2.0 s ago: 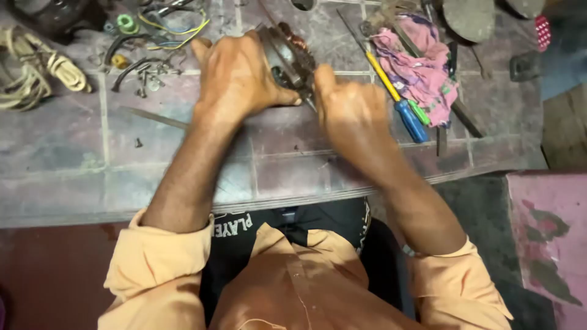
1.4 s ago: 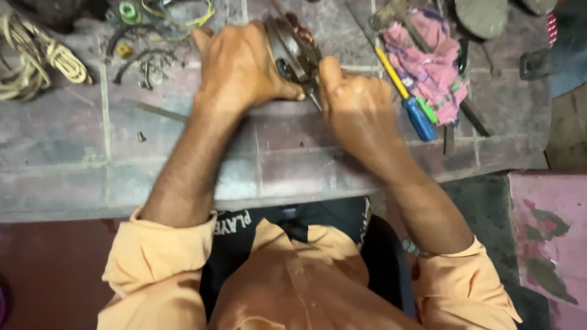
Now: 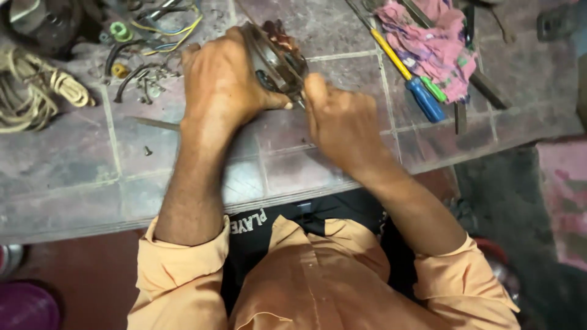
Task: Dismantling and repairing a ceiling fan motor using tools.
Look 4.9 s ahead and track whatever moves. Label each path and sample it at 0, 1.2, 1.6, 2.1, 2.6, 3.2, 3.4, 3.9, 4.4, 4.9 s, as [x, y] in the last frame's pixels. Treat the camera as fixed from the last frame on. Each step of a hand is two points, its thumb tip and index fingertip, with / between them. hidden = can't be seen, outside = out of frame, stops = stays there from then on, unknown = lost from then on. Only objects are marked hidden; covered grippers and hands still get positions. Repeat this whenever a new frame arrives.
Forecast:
round fan motor with copper windings: [274, 58] [276, 53] [275, 53] [274, 56] [276, 60] [301, 70] [272, 61] [274, 51] [279, 57] [276, 57]
long rusty saw blade: [253, 22] [269, 30] [289, 59] [306, 86] [308, 92] [295, 39] [265, 36] [262, 24] [280, 46] [298, 72]
left hand: [285, 100]/[242, 46] [291, 97]/[247, 50] [290, 98]/[247, 48] [292, 94]/[257, 51] [292, 102]/[249, 50] [310, 112]/[273, 73] [285, 103]/[248, 58] [289, 94]/[249, 41] [290, 101]/[258, 52] [291, 102]/[251, 59]
right hand: [308, 94]/[314, 95] [308, 94]/[319, 96] [350, 134]/[351, 127] [363, 159]/[362, 155] [356, 160]/[357, 154] [325, 104]/[335, 107] [299, 94]/[308, 91] [307, 83]/[314, 88] [321, 105]/[329, 104] [355, 147]/[359, 144]

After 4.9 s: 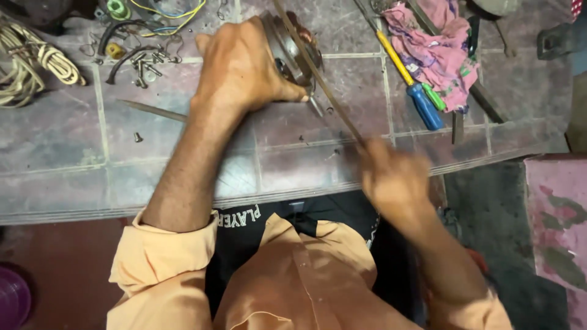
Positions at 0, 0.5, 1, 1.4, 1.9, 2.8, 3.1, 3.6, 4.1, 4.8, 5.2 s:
round fan motor with copper windings: [291, 49] [294, 46] [287, 43] [279, 44] [292, 57] [289, 64] [291, 63] [290, 59] [293, 53] [293, 55] [295, 59]
long rusty saw blade: [312, 66] [321, 75] [323, 75] [277, 23] [285, 27] [423, 17] [402, 22] [392, 24] [291, 28] [333, 95] [296, 43]
left hand: [301, 96]/[264, 49] [303, 96]/[262, 56] [299, 86]/[258, 45] [294, 92]/[266, 41] [300, 98]/[262, 53] [296, 111]/[274, 49] [297, 111]/[274, 50] [299, 107]/[271, 44] [304, 99]/[265, 48] [307, 97]/[263, 49] [312, 104]/[284, 63]
right hand: [363, 148]/[367, 145] [366, 154]/[371, 154] [371, 155]/[372, 150] [307, 80]/[317, 84] [317, 93]/[326, 90] [404, 47]/[392, 47] [387, 52]/[378, 52] [383, 56]/[371, 59] [329, 98]/[337, 101] [384, 172]/[389, 168] [332, 105]/[340, 108]

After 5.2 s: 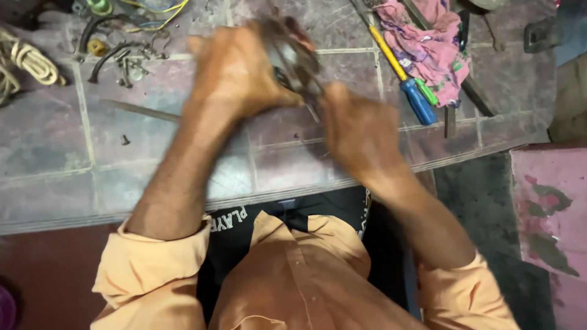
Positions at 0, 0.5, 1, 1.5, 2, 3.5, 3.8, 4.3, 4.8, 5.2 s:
round fan motor with copper windings: [287, 55] [293, 60] [288, 61] [287, 59] [284, 60] [295, 46] [295, 49] [283, 44] stops
long rusty saw blade: [289, 39] [285, 29] outside [314, 5] [289, 10] [325, 78] [319, 61] [332, 98] [328, 91] [284, 25]
left hand: [305, 102]/[276, 59] [301, 102]/[271, 50] [295, 109]/[262, 52] [293, 111]/[268, 47] [291, 107]/[270, 45] [304, 93]/[263, 37] [304, 88]/[265, 33] [297, 89]/[259, 36] [299, 94]/[258, 42] [300, 88]/[258, 36]
right hand: [326, 104]/[333, 106] [324, 108]/[332, 112] [379, 32]/[368, 25] [307, 79]/[309, 31] [301, 76]/[313, 64] [367, 155]/[376, 162] [357, 138]/[362, 139] [386, 171]/[389, 175] [384, 170]/[387, 178] [319, 87]/[332, 95]

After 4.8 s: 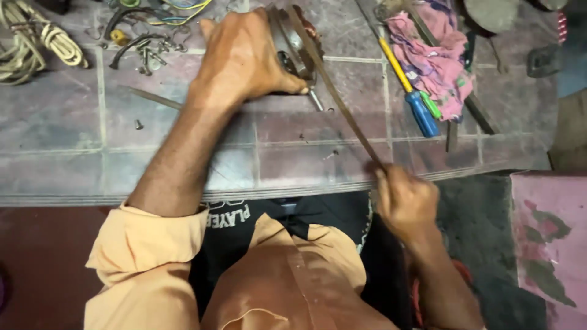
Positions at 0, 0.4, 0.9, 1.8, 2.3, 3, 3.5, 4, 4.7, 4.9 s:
round fan motor with copper windings: [294, 42] [291, 40] [305, 43] [289, 41] [288, 42] [289, 38] [289, 30] [284, 49] [290, 37] [290, 36]
long rusty saw blade: [331, 89] [292, 19] [315, 35] [325, 70] [289, 30] [274, 14] [324, 90] [418, 41] [373, 19] outside
left hand: [302, 89]/[265, 36] [304, 83]/[265, 29] [306, 88]/[271, 46] [300, 84]/[266, 13] [299, 83]/[266, 38] [301, 84]/[284, 29] [298, 81]/[260, 16] [299, 97]/[261, 29] [302, 92]/[256, 0] [301, 90]/[256, 9]
right hand: [382, 171]/[385, 179] [323, 83]/[334, 91] [346, 112]/[350, 106] [367, 146]/[375, 154] [327, 89]/[339, 97] [319, 79]/[327, 88] [359, 156]/[364, 159] [381, 136]/[369, 132] [373, 129]/[364, 120] [345, 100]/[344, 95]

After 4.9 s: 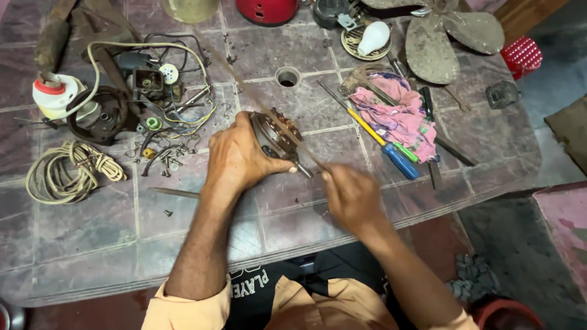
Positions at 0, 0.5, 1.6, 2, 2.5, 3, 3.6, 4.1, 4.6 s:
round fan motor with copper windings: [275, 135] [275, 133] [277, 135] [281, 137] [277, 137] [279, 136] [284, 147] [282, 141] [284, 139]
long rusty saw blade: [266, 110] [236, 90] [258, 110] [287, 142] [314, 170] [314, 169] [296, 157] [269, 125] [286, 142]
left hand: [292, 171]/[248, 124] [292, 166]/[249, 124] [290, 165]/[252, 122] [291, 171]/[255, 125] [290, 167]/[251, 125] [292, 167]/[254, 123] [299, 183]/[261, 133] [296, 174]/[260, 125] [299, 172]/[262, 125]
right hand: [326, 172]/[325, 168] [302, 153]/[306, 155] [306, 162]/[313, 163] [334, 189]/[339, 189] [364, 218]/[370, 219] [365, 228]/[364, 223] [334, 199]/[341, 200] [303, 164]/[312, 170] [325, 175]/[331, 174]

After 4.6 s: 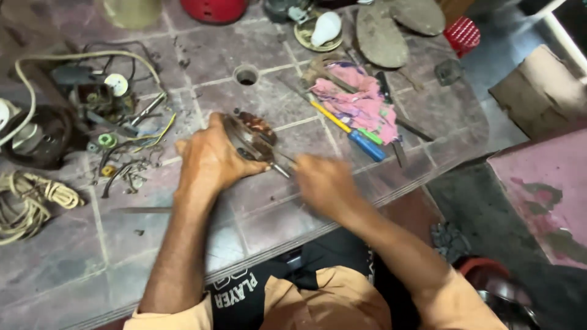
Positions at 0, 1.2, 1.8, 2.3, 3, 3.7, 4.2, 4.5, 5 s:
round fan motor with copper windings: [249, 137] [304, 143] [302, 146] [311, 140] [305, 151] [296, 158] [293, 154] [292, 149] [292, 147]
long rusty saw blade: [251, 139] [282, 101] [395, 108] [376, 102] [382, 138] [370, 135] [373, 118] [316, 115] [277, 111]
left hand: [268, 168]/[224, 124] [311, 178]/[281, 123] [313, 181]/[284, 113] [313, 179]/[290, 112] [305, 186]/[281, 128] [307, 192]/[279, 126] [299, 187]/[278, 124] [300, 179]/[273, 117] [301, 179]/[271, 114]
right hand: [294, 168]/[300, 166] [328, 181]/[328, 175] [377, 175]/[364, 173] [373, 190]/[360, 188] [373, 202]/[358, 200] [365, 179]/[352, 177] [368, 178]/[357, 175] [344, 181]/[337, 176] [324, 174]/[326, 175]

